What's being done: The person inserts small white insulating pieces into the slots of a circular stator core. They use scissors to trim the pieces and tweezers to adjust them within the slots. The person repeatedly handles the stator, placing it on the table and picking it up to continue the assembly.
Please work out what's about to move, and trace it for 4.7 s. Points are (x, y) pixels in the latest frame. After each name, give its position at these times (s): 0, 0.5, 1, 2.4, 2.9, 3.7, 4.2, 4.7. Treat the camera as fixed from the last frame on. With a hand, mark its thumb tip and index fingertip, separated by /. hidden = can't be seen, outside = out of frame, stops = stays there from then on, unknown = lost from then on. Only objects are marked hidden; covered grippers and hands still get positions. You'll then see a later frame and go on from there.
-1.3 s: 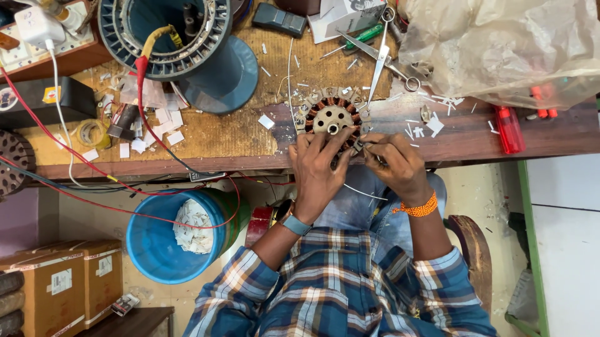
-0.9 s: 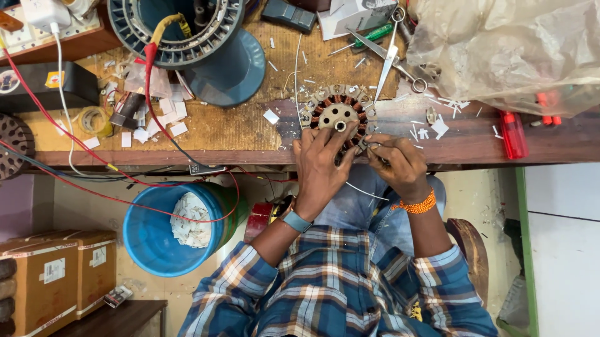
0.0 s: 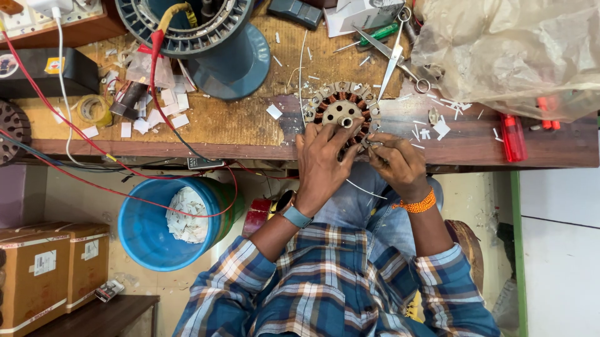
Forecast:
left hand: (358, 148)/(360, 118) (358, 147)/(365, 124) (358, 144)/(360, 133) (364, 142)/(367, 137) (367, 147)/(367, 138) (363, 144)/(364, 135) (358, 138)/(360, 131) (356, 136)/(357, 127)
right hand: (367, 146)/(379, 150) (368, 147)/(378, 147) (371, 140)/(373, 135) (384, 180)/(391, 156) (373, 191)/(373, 171) (368, 185)/(363, 152) (377, 151)/(388, 127) (362, 165)/(369, 157)

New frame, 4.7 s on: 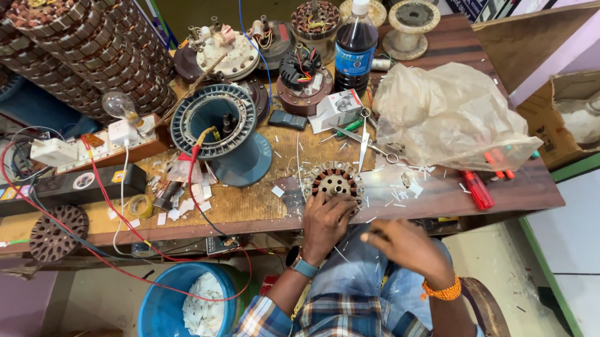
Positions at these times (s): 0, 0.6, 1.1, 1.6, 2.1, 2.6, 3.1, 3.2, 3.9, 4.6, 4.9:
circular stator core with copper windings: (334, 188) (335, 189) (335, 190) (335, 190) (335, 190) (336, 164) stops
metal scissors: (366, 140) (366, 140) (366, 140) (366, 140) (364, 134) (506, 161) (427, 295) (423, 288) (427, 284) (342, 220) (348, 219)
long thin white insulating strip: (341, 255) (341, 255) (341, 255) (341, 255) (341, 255) (341, 255) (341, 255) (341, 255) (331, 239) (336, 249) (344, 256)
left hand: (353, 211)/(352, 203) (350, 209)/(352, 201) (353, 212)/(353, 206) (352, 216)/(351, 208) (344, 185)/(336, 174) (338, 152)/(334, 146) (318, 171)/(307, 167) (322, 193)/(312, 191) (324, 197)/(330, 197) (322, 218)/(324, 225) (323, 222)/(326, 227)
right hand: (362, 236)/(369, 228) (374, 246)/(376, 226) (360, 214)/(364, 205) (417, 178)/(420, 175) (355, 131)/(366, 105) (495, 164)/(496, 155) (420, 298)/(415, 298) (416, 293)/(413, 293) (419, 286)/(418, 287) (343, 222)/(339, 211) (348, 221)/(343, 213)

